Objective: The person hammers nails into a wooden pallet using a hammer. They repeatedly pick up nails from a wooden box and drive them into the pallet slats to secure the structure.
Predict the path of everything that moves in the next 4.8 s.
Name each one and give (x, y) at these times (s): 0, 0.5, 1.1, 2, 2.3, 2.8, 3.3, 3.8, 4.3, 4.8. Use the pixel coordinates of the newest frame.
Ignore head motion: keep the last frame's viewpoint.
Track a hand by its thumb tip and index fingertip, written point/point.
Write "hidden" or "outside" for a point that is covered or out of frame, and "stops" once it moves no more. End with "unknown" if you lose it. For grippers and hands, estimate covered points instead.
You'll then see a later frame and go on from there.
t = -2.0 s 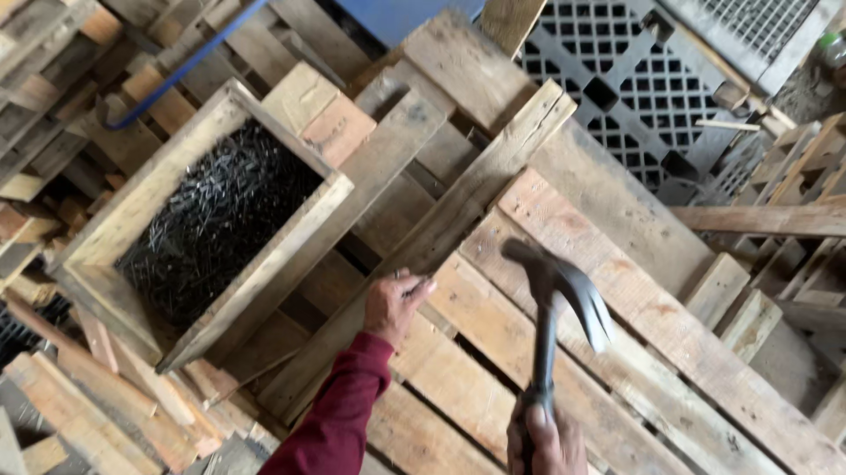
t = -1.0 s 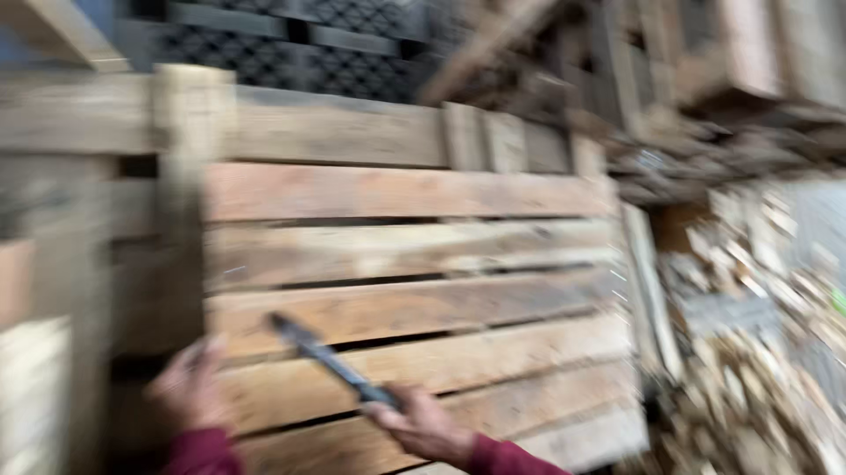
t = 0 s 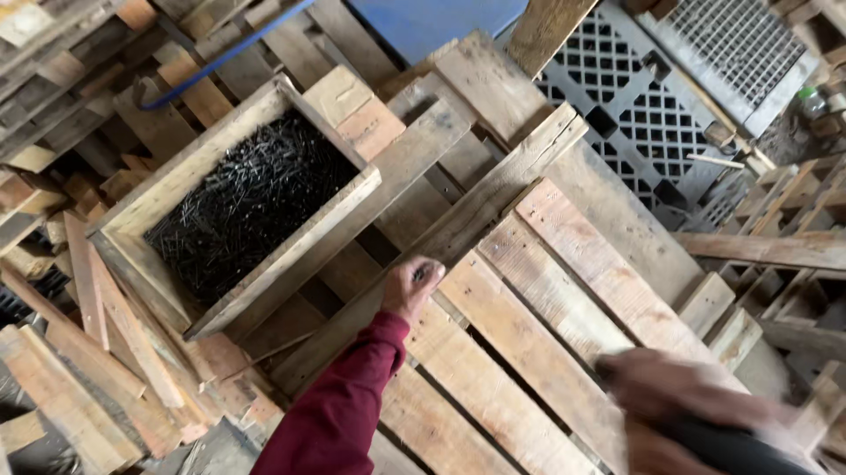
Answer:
claw hammer with black grip: (720, 442) (724, 438) (497, 330) (501, 352) (645, 470) (684, 456) (700, 450) (649, 418) (497, 365) (461, 435)
handful of dark nails: (422, 273) (413, 270) (425, 296) (445, 300) (396, 268) (399, 259) (403, 256) (401, 258) (396, 294) (411, 316)
left hand: (451, 254)/(445, 253) (427, 242)/(432, 246) (433, 260)/(430, 263) (474, 282)/(473, 274) (408, 232)/(416, 242) (411, 227)/(404, 231) (408, 231)/(404, 229) (415, 229)/(406, 237) (399, 253)/(400, 258) (438, 296)/(436, 290)
right hand: (620, 377)/(602, 380) (593, 366)/(588, 353) (503, 379)/(501, 395) (512, 410)/(509, 414) (579, 453)/(573, 414) (586, 419)/(568, 401) (603, 393)/(585, 388) (550, 391)/(548, 390) (496, 409)/(496, 417) (443, 469)/(448, 465)

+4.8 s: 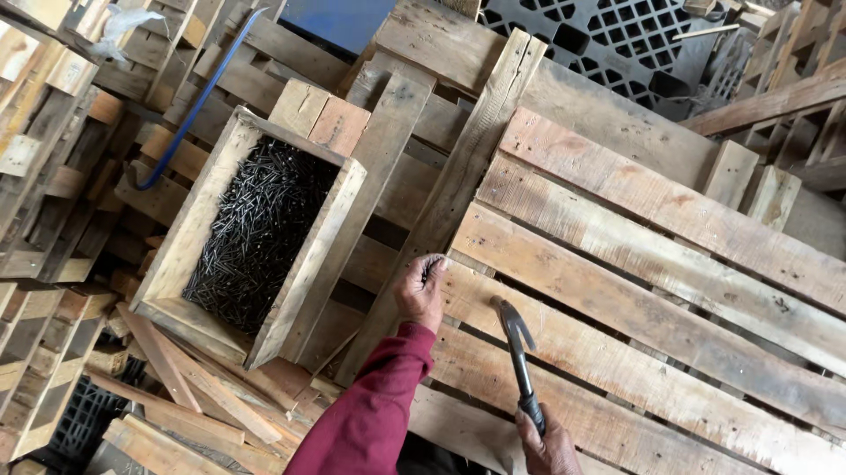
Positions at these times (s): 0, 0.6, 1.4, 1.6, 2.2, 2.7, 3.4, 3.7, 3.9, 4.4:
claw hammer with black grip: (520, 367) (528, 338) (530, 359) (514, 372) (509, 358) (703, 414) (501, 310) (803, 357) (496, 316) (516, 307)
handful of dark nails: (428, 270) (434, 276) (420, 278) (413, 301) (418, 277) (402, 271) (386, 263) (384, 268) (377, 269) (394, 308)
left hand: (446, 242)/(443, 238) (460, 254)/(460, 244) (437, 256)/(433, 257) (436, 278)/(434, 272) (437, 249)/(433, 253) (427, 243)/(427, 250) (395, 231)/(393, 219) (391, 235)/(391, 240) (383, 234)/(388, 246) (406, 280)/(409, 276)
right hand: (511, 401)/(517, 398) (531, 389)/(527, 399) (529, 400)/(523, 410) (518, 415)/(518, 424) (517, 404)/(522, 421) (671, 390)/(597, 413) (519, 350)/(525, 368) (736, 362)/(683, 330) (501, 352)/(521, 367) (524, 356)/(531, 372)

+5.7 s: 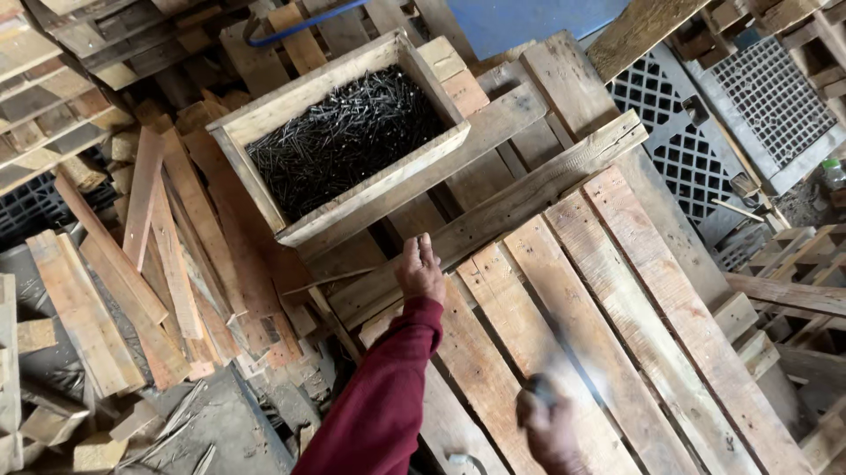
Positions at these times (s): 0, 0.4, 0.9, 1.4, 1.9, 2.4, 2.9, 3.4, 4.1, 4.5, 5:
claw hammer with black grip: (562, 363) (666, 428) (636, 414) (532, 371) (472, 399) (480, 399) (478, 363) (483, 416) outside outside outside
handful of dark nails: (420, 253) (418, 246) (423, 249) (403, 300) (423, 301) (434, 302) (433, 301) (398, 304) (397, 300) (391, 298) (387, 292)
left hand: (429, 217)/(428, 222) (429, 219)/(419, 216) (426, 212)/(426, 212) (407, 253)/(408, 265) (450, 281)/(451, 279) (455, 284)/(459, 274) (454, 287)/(457, 278) (431, 300)/(425, 296) (429, 287)/(424, 294) (418, 284)/(416, 287) (405, 272)/(411, 258)
right hand: (517, 384)/(513, 389) (620, 426)/(611, 380) (564, 373)/(550, 352) (522, 405)/(514, 411) (465, 436)/(470, 435) (472, 438)/(471, 441) (474, 414)/(474, 426) (465, 452)/(455, 459) outside/(554, 474) outside outside/(560, 438)

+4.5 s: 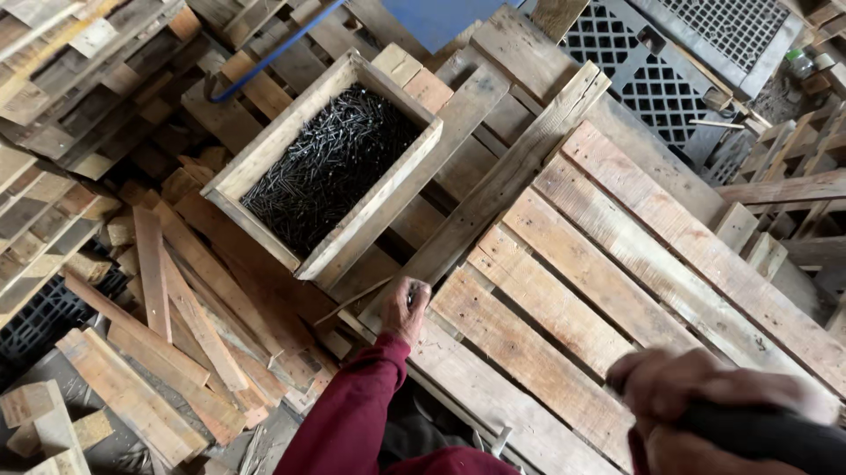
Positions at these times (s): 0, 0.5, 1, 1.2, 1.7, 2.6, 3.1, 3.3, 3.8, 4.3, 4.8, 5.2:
claw hammer with black grip: (753, 433) (739, 411) (583, 369) (531, 358) (506, 337) (506, 345) (513, 342) (546, 329) (513, 385) (497, 398) (509, 386) (528, 399)
handful of dark nails: (411, 296) (406, 292) (393, 305) (417, 318) (432, 318) (378, 293) (375, 298) (389, 322) (417, 379) (432, 396) (422, 391) (394, 346)
left hand: (432, 276)/(431, 280) (417, 269)/(419, 255) (415, 273)/(415, 288) (435, 293)/(434, 287) (448, 291)/(444, 279) (361, 249)/(372, 269) (349, 264)/(365, 261) (362, 290)/(389, 287) (404, 351)/(411, 348) (426, 373)/(432, 358) (415, 368)/(414, 365) (414, 318)/(409, 315)
right hand: (694, 443)/(654, 404) (632, 407)/(598, 375) (544, 412)/(543, 395) (531, 408)/(532, 405) (523, 392)/(527, 395) (522, 379)/(528, 389) (516, 367)/(523, 374) (543, 376)/(539, 369) (524, 439)/(521, 435) (513, 445)/(519, 452) (513, 439)/(515, 432) (521, 442)/(519, 433)

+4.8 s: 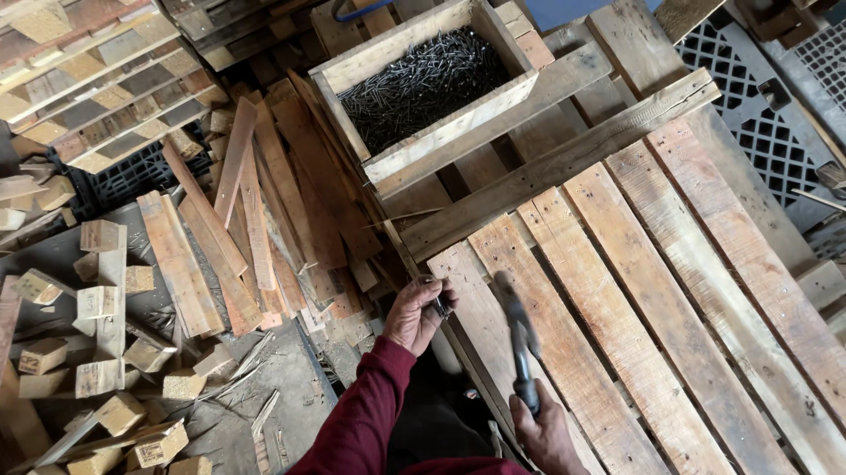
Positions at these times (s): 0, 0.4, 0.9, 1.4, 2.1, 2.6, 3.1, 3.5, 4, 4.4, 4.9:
claw hammer with black grip: (520, 346) (536, 362) (531, 326) (621, 365) (579, 271) (568, 309) (553, 321) (518, 317) (549, 291) (507, 318) (523, 319)
handful of dark nails: (438, 303) (425, 256) (442, 258) (403, 225) (401, 229) (399, 229) (436, 281) (427, 281) (414, 298) stops
left hand: (438, 280)/(438, 278) (452, 236)/(449, 232) (468, 241)/(466, 233) (402, 186)/(406, 200) (393, 196)/(397, 193) (403, 194)/(397, 190) (456, 253)/(455, 244) (445, 252)/(439, 235) (398, 276)/(396, 277) (404, 281)/(408, 283) (395, 278)/(397, 274)
right hand: (508, 392)/(511, 393) (516, 393)/(515, 392) (510, 362)/(509, 370) (529, 338)/(520, 335) (560, 313)/(550, 316) (551, 358)/(547, 383) (543, 376)/(538, 385) (527, 369)/(526, 373) (556, 350)/(553, 362) (526, 365)/(528, 370) (531, 350)/(529, 364)

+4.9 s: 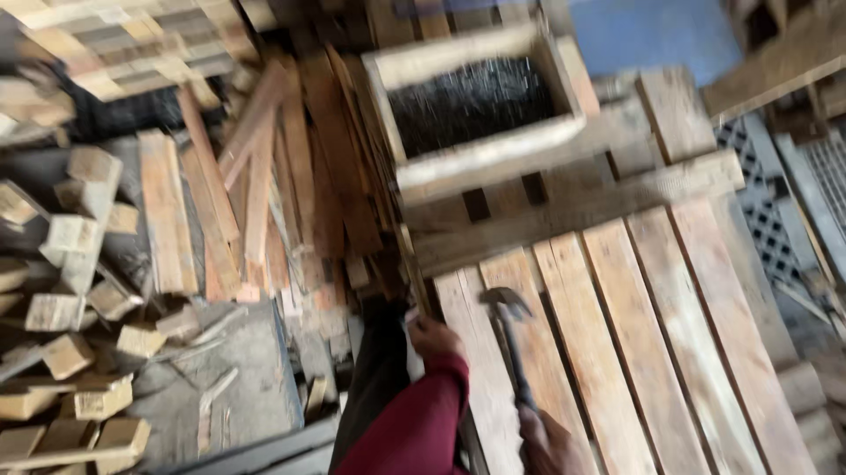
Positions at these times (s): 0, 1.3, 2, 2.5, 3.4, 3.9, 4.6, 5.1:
claw hammer with black grip: (513, 359) hidden (534, 317) stops
handful of dark nails: (415, 321) (412, 181) (394, 113) (451, 88) (464, 114) (480, 99) (663, 343) outside
left hand: (405, 294)/(406, 289) (402, 162)/(415, 174) (386, 80)/(393, 90) (439, 44)/(454, 63) (436, 70)/(455, 85) (478, 63)/(489, 57) (651, 293)/(690, 304) outside
right hand: (520, 395)/(512, 407) (423, 136)/(423, 121) (433, 140)/(434, 137) (460, 93)/(457, 97) (487, 120)/(486, 119) (489, 88)/(489, 87) (684, 372)/(697, 371) outside

